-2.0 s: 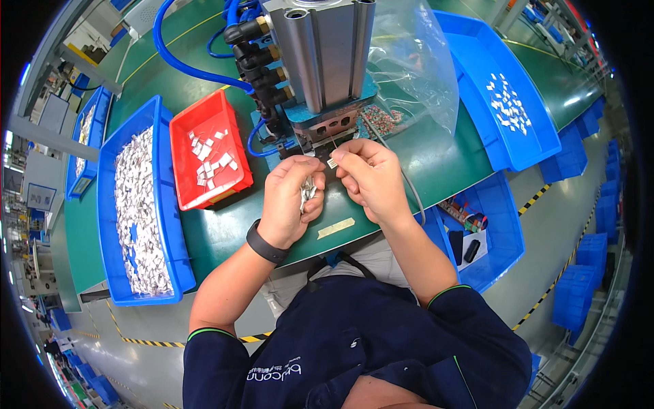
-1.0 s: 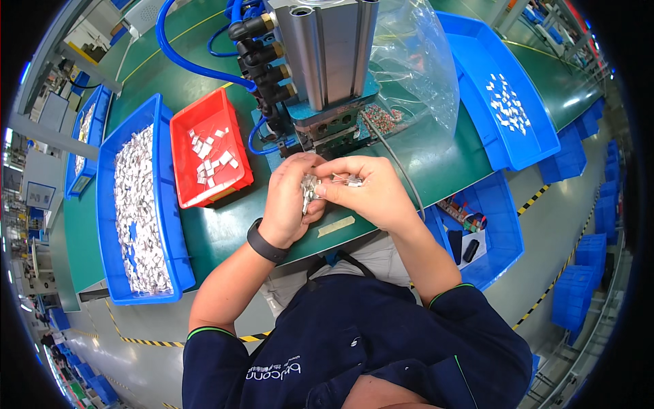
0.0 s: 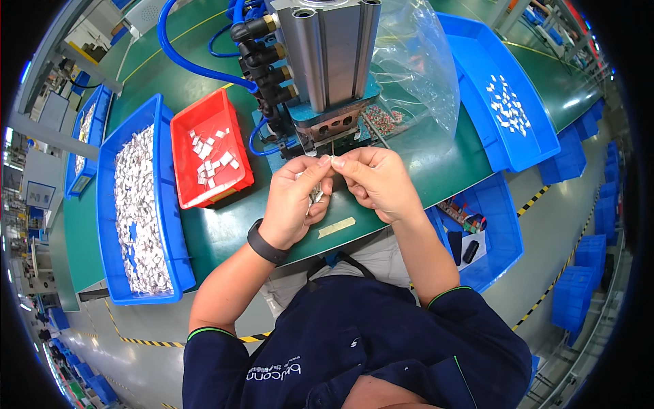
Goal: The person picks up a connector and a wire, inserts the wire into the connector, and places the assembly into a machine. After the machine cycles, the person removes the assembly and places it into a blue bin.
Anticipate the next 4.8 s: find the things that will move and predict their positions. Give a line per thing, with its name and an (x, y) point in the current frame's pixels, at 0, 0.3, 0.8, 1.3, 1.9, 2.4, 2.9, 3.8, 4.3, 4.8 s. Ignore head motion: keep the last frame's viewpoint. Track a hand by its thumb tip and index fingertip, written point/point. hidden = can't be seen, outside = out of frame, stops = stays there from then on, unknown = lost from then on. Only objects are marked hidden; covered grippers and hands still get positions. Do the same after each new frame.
small bunch of white connectors: hidden hidden (364, 174) (362, 176) (450, 191) (508, 112) (508, 112) hidden hidden hidden
small white connector: hidden hidden hidden hidden hidden hidden hidden (332, 173) (330, 156) (328, 155)
left hand: (320, 160)/(327, 171) (318, 159)/(329, 174) (319, 160)/(329, 173) (323, 160)/(330, 164) (311, 162)/(321, 166) (303, 155)/(324, 168) (303, 150)/(328, 165) (321, 161)/(327, 160) (309, 156)/(322, 165) (309, 159)/(323, 166)
right hand: (340, 161)/(337, 169) (342, 156)/(342, 164) (343, 146)/(346, 158) (343, 150)/(346, 161) (435, 167)/(440, 173) (462, 141)/(463, 128) (331, 196)/(323, 179) (340, 167)/(335, 171) (341, 149)/(341, 161) (338, 148)/(339, 159)

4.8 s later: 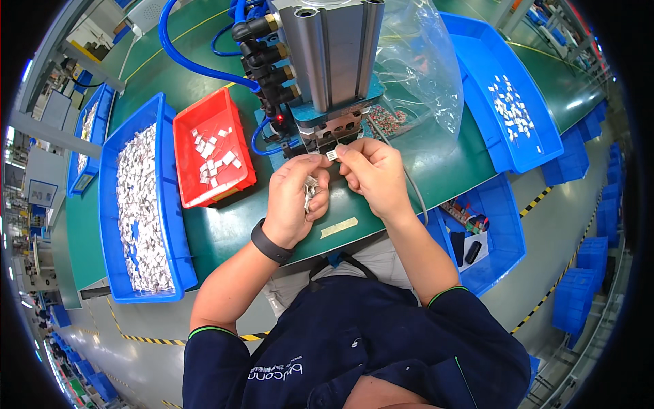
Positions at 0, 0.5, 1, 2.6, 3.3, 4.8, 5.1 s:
small white connector: (331, 154) (336, 161) (356, 177) hidden hidden hidden hidden
small white connector: hidden hidden hidden hidden (320, 185) (332, 153) (333, 154)
right hand: (341, 148)/(342, 159) (345, 155)/(340, 155) (325, 180)/(322, 163) (342, 147)/(344, 156) (333, 179)/(331, 175) (343, 148)/(349, 161) (343, 149)/(348, 161)

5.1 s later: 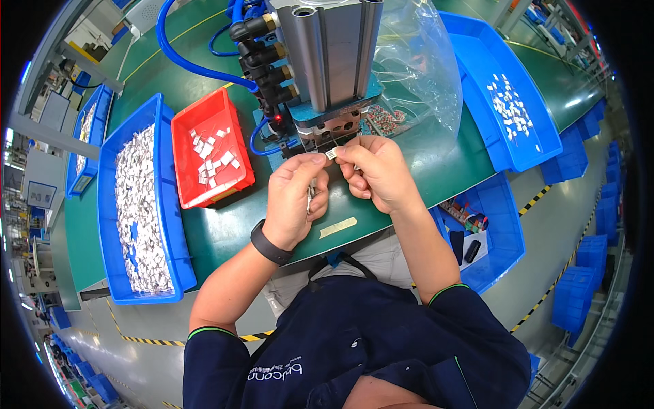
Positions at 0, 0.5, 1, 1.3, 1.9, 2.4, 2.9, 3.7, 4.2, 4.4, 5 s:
handful of small white connectors: (311, 192) (311, 193) (312, 198) (315, 195) (312, 192) (311, 191) (311, 192) (314, 193) (322, 204) (316, 199) (311, 193)
left hand: (314, 158)/(325, 162) (326, 166)/(331, 167) (307, 150)/(340, 161) (318, 156)/(338, 161) (324, 164)/(330, 163) (314, 159)/(323, 161) (315, 161)/(321, 162) (299, 148)/(334, 162) (322, 156)/(347, 182) (327, 161)/(335, 161) (317, 159)/(324, 159)
right hand: (341, 148)/(347, 160) (341, 160)/(342, 161) (323, 182)/(319, 172) (339, 164)/(338, 167) (341, 162)/(340, 173) (341, 148)/(339, 162) (341, 150)/(341, 156) (331, 169)/(323, 164) (328, 180)/(332, 182) (343, 159)/(343, 164) (339, 160)/(338, 168)

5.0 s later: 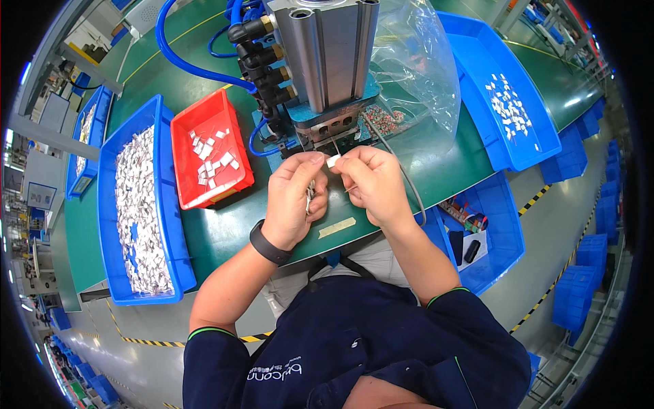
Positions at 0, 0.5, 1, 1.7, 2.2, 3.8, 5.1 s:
left hand: (315, 159)/(322, 160) (313, 159)/(319, 160) (320, 163)/(324, 163) (302, 152)/(328, 160) (314, 156)/(338, 167) (311, 155)/(330, 170) (317, 160)/(332, 160)

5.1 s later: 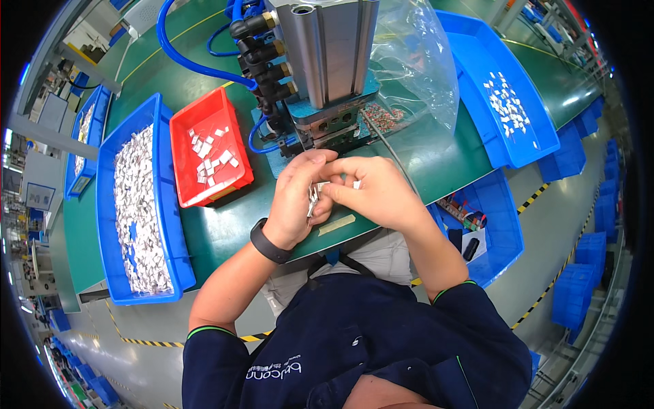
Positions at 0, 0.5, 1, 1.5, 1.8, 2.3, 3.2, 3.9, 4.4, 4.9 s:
small white connector: (322, 187) (337, 157) (335, 171) (331, 152) (330, 150) (329, 156) hidden hidden hidden hidden
small white connector: hidden hidden hidden hidden hidden hidden hidden (337, 162) (339, 148) (338, 147)
left hand: (317, 157)/(332, 157) (326, 163)/(331, 158) (323, 163)/(330, 159) (311, 153)/(323, 165) (311, 154)/(323, 164) (311, 155)/(322, 162) (304, 145)/(339, 168) (324, 162)/(329, 158) (315, 156)/(329, 160) unknown
right hand: (331, 184)/(327, 176) (345, 159)/(339, 162) (343, 168)/(340, 173) (343, 147)/(341, 160) (340, 144)/(340, 158) (339, 149)/(339, 154) (321, 196)/(314, 186) (345, 153)/(345, 158) (347, 144)/(357, 158) (347, 141)/(357, 155)

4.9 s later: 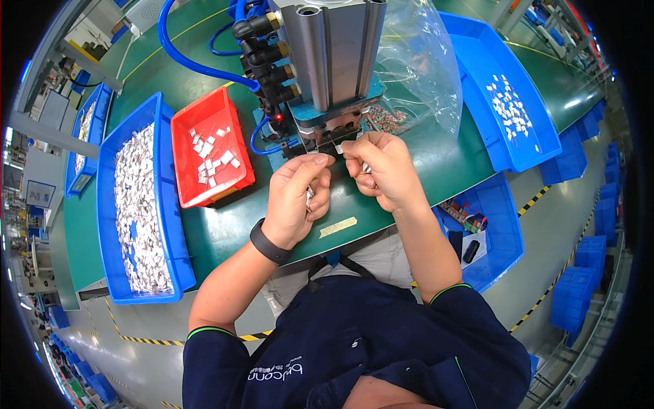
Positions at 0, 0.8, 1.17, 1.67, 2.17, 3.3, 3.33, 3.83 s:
right hand: (348, 143)/(358, 157) (341, 164)/(343, 168) (315, 212)/(307, 195) (349, 152)/(344, 157) (348, 153)/(353, 165) (340, 162)/(345, 166) (339, 162)/(344, 166) (322, 184)/(318, 171)

